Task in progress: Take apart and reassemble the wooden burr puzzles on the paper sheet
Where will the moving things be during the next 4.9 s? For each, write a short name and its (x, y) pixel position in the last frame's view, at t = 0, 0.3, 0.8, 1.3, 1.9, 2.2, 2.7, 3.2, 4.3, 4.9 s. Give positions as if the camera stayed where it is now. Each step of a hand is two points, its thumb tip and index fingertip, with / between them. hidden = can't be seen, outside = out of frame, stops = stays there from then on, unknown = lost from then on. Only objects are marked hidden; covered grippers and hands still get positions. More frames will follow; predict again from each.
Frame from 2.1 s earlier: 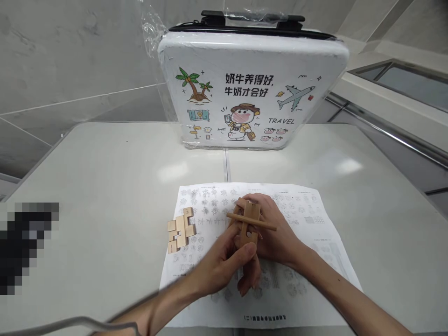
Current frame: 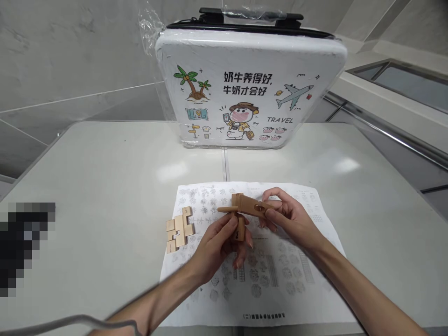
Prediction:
dark wooden cross puzzle: (237, 215) (239, 214) (244, 218) (245, 219) (248, 220) (251, 213) (279, 179) (299, 177) (302, 180) (302, 180)
dark notched wooden piece: (255, 207) (256, 209) (247, 215) (240, 216) (240, 222) hidden hidden hidden hidden hidden
left hand: (236, 215)/(248, 227) (236, 216)/(248, 228) (241, 223)/(258, 229) (253, 237)/(258, 245) (253, 240)/(258, 259) (234, 216)/(241, 248) (237, 215)/(242, 239) (237, 217)/(243, 242) (255, 257)/(244, 266) (195, 245)/(186, 208)
right hand: (263, 210)/(263, 205) (261, 212)/(258, 207) (259, 216)/(256, 216) (256, 217)/(253, 216) (256, 224)/(259, 228) (257, 228)/(255, 239) (278, 185)/(275, 192) (298, 178)/(296, 180) (253, 205)/(255, 215) (249, 209)/(252, 219)

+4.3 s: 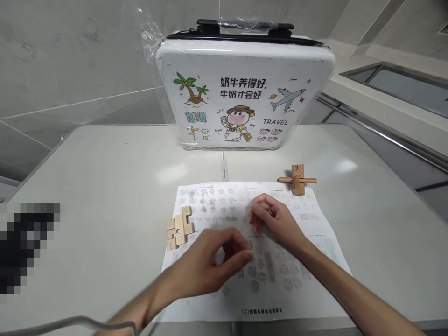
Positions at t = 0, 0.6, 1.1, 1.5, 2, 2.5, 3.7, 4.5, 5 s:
light wooden burr puzzle: (180, 228) (180, 228) (215, 223) (240, 222) (234, 220) (230, 220) (229, 221) (221, 211) (229, 221)
left hand: (252, 253)/(242, 262) (195, 244)/(186, 208) (227, 239)/(223, 206) (249, 238)/(251, 210) (232, 237)/(230, 206) (236, 240)/(228, 206) (236, 248)/(228, 210) (236, 231)/(223, 204) (243, 243)/(230, 211)
right hand: (250, 204)/(253, 214) (247, 207)/(250, 218) (250, 207)/(251, 217) (252, 208)/(254, 213) (240, 238)/(245, 227) (251, 218)/(243, 206) (242, 225)/(241, 217) (246, 225)/(243, 204) (242, 229)/(234, 218)

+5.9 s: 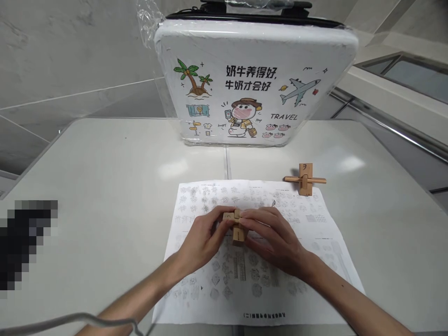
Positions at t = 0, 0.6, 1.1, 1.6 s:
light wooden burr puzzle: (237, 226) (241, 227) (243, 229) (245, 221)
left hand: (232, 217)/(240, 210) (246, 249)/(244, 210) (244, 256)/(242, 212) (242, 246)/(240, 203)
right hand: (245, 232)/(240, 221) (244, 238)/(244, 218) (250, 226)/(245, 226) (252, 213)/(254, 229)

